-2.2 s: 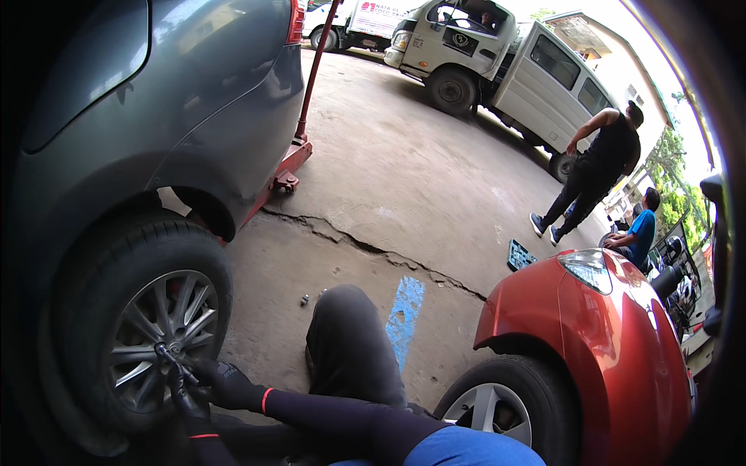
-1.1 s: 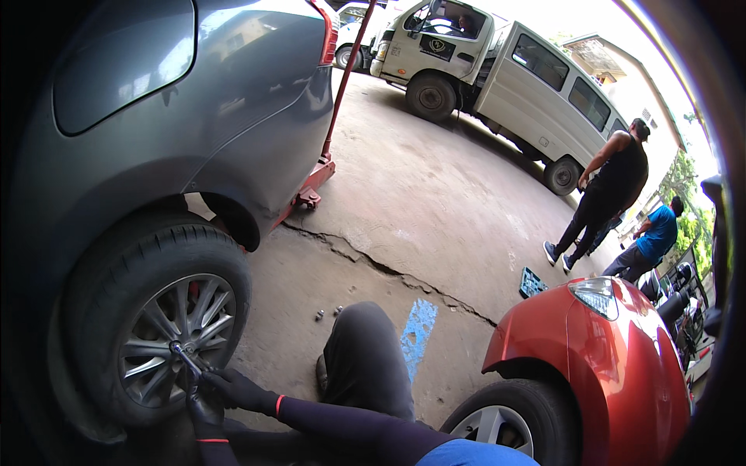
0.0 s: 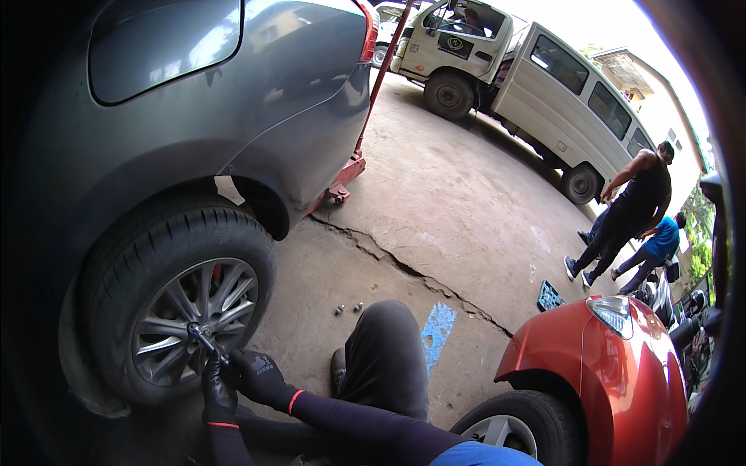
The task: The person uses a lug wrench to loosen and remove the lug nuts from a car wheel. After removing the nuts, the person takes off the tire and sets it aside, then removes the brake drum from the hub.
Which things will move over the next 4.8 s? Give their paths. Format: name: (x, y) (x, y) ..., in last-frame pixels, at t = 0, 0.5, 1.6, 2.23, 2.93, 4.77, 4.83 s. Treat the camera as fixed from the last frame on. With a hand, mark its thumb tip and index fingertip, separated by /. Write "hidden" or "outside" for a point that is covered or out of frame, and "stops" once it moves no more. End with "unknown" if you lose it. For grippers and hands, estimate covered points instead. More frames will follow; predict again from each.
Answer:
chrome socket wrench: (206, 344) (202, 341) (203, 346) (202, 342) (199, 340) (428, 250) (437, 253)
left hand: (212, 356)/(218, 352) (194, 355)/(204, 343) (195, 354)/(205, 346) (199, 353)/(210, 343) (200, 355)/(208, 342) (135, 315)/(118, 296) (126, 298)/(110, 280)
right hand: (221, 371)/(230, 360) (221, 370)/(218, 339) (223, 355)/(225, 356) (219, 361)/(218, 356) (220, 371)/(220, 345) (400, 283)/(402, 278) (416, 281)/(420, 278)

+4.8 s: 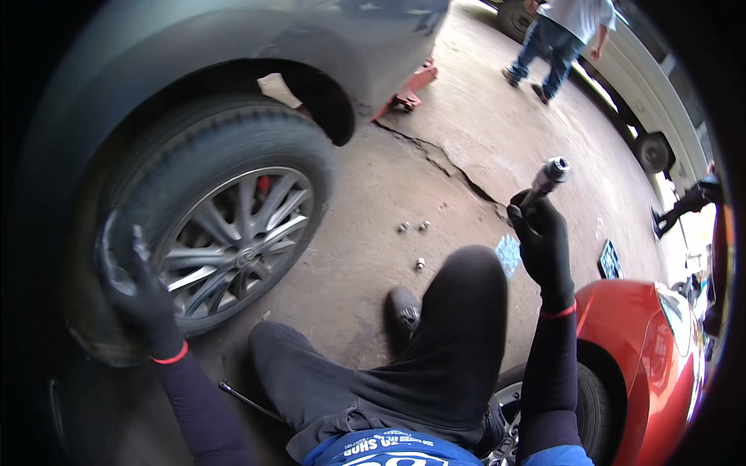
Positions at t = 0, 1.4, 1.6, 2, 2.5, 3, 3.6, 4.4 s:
chrome socket wrench: (542, 186) (407, 281) (400, 258) (395, 236) (411, 231) (412, 226) (412, 232) (412, 232)
car wheel with multi-spoke alloy rim: (219, 225) (219, 225) (219, 225) (219, 225) (219, 225) (219, 225) (210, 248) (218, 257)
left hand: (138, 235)/(119, 218) (88, 252)/(78, 249) (91, 258)/(79, 253) (99, 261)/(87, 252) (98, 274)/(84, 264) (104, 273)/(86, 273) (133, 305)/(110, 299) (167, 274)/(180, 257)
right hand: (508, 214)/(511, 211) (416, 283)/(421, 281) (406, 266)/(413, 265) (397, 248)/(396, 231) (420, 239)/(423, 222) (413, 232)/(420, 217) (356, 185)/(338, 191) (230, 253)/(221, 243)

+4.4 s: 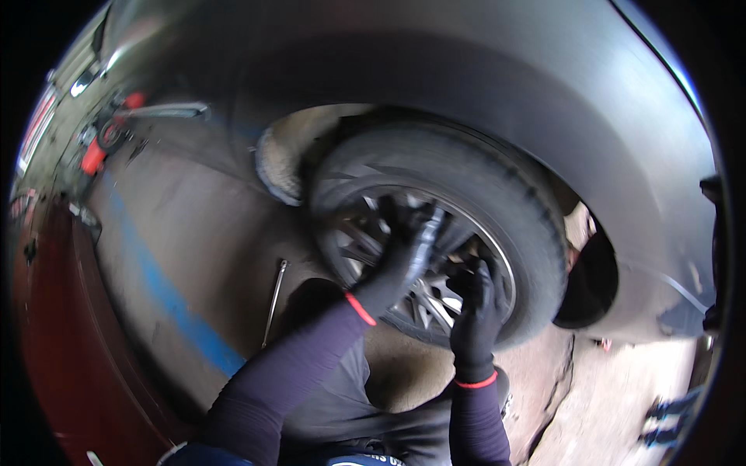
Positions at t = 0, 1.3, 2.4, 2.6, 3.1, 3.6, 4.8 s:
car wheel with multi-spoke alloy rim: (437, 236) (404, 293) (330, 275) (309, 241) (159, 160) (102, 187) (106, 148)
left hand: (429, 210)/(442, 211) (333, 352)/(360, 336) (337, 414)/(367, 377) (96, 307)/(219, 301) unknown
right hand: (476, 277)/(475, 257) (513, 293)/(510, 213) (602, 178)/(538, 88) (617, 108)/(514, 1) unknown

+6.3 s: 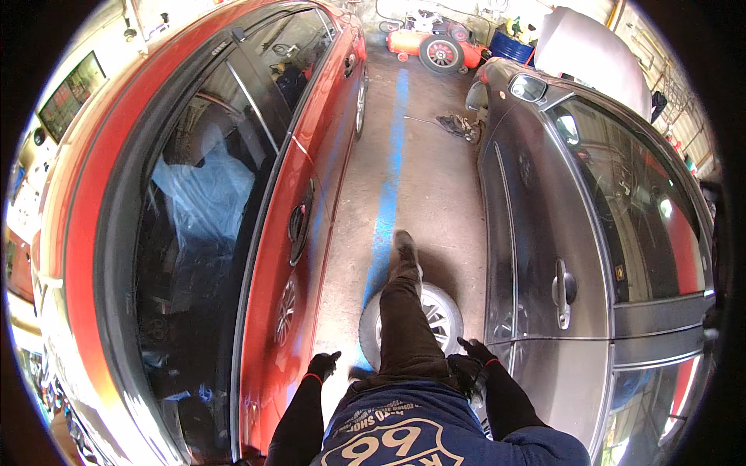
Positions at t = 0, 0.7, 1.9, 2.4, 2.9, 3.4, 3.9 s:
metal hammer: hidden hidden (461, 140) (461, 140) (467, 156) (456, 138) (428, 97)
long bent metal rod: (422, 120) (422, 120) (422, 120) (435, 124) (448, 132) (448, 132) hidden
left hand: (341, 351)/(336, 365) (358, 209)/(357, 208) (389, 98)/(386, 102) (403, 103)/(400, 108) (393, 108)/(388, 112) (390, 93)/(386, 97) (387, 85)/(386, 88)
right hand: (459, 341)/(467, 347) (405, 164)/(406, 164) (425, 133)/(428, 136) (434, 132)/(436, 133) (457, 158)/(462, 163) (449, 142)/(448, 143) (425, 106)/(428, 111)

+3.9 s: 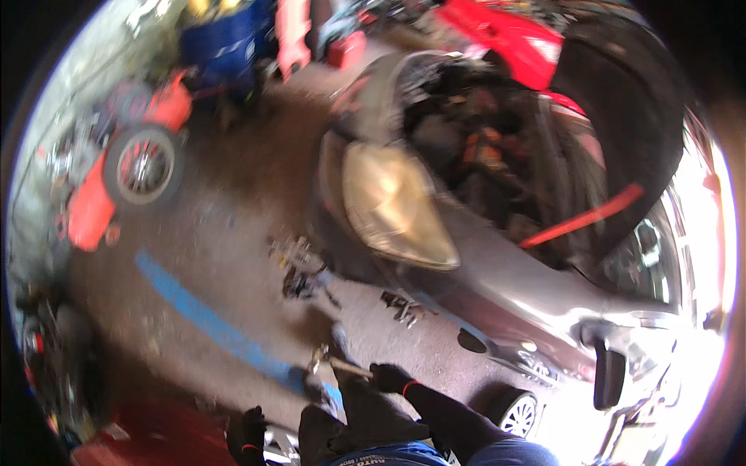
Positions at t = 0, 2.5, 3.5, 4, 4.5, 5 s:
metal hammer: (343, 363) outside (570, 447) (564, 458) (582, 448) (594, 426)
left hand: (258, 411)/(261, 412) (689, 380)/(692, 376) (593, 422)/(591, 419) (597, 422)/(598, 419) (611, 417)/(610, 415) (604, 423)/(603, 420)
right hand: (369, 382)/(374, 374) outside (559, 449)/(558, 450) (555, 461)/(552, 464) (575, 453)/(572, 455) (591, 433)/(591, 434)

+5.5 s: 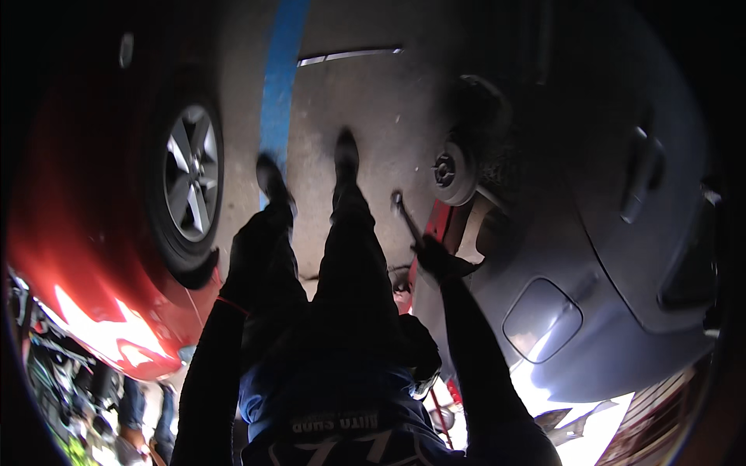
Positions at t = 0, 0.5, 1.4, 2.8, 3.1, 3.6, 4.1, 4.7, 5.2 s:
metal hammer: (408, 219) (426, 151) (348, 144) (386, 244) (389, 231) (382, 221) (368, 217) (388, 221) (388, 221)
left hand: (277, 235)/(276, 220) (326, 249)/(325, 244) (331, 247)/(332, 242) (316, 155)/(322, 153) (405, 145)/(406, 144) (457, 122)/(450, 116) (456, 105)/(460, 105) (453, 148)/(468, 135) (446, 148)/(459, 137)
right hand: (412, 249)/(423, 247) (454, 167)/(467, 163) (403, 150)/(418, 143) (371, 265)/(370, 270) (377, 249)/(374, 248) (368, 231)/(369, 228) (345, 223)/(344, 224) (426, 185)/(431, 192) (423, 181)/(428, 187)

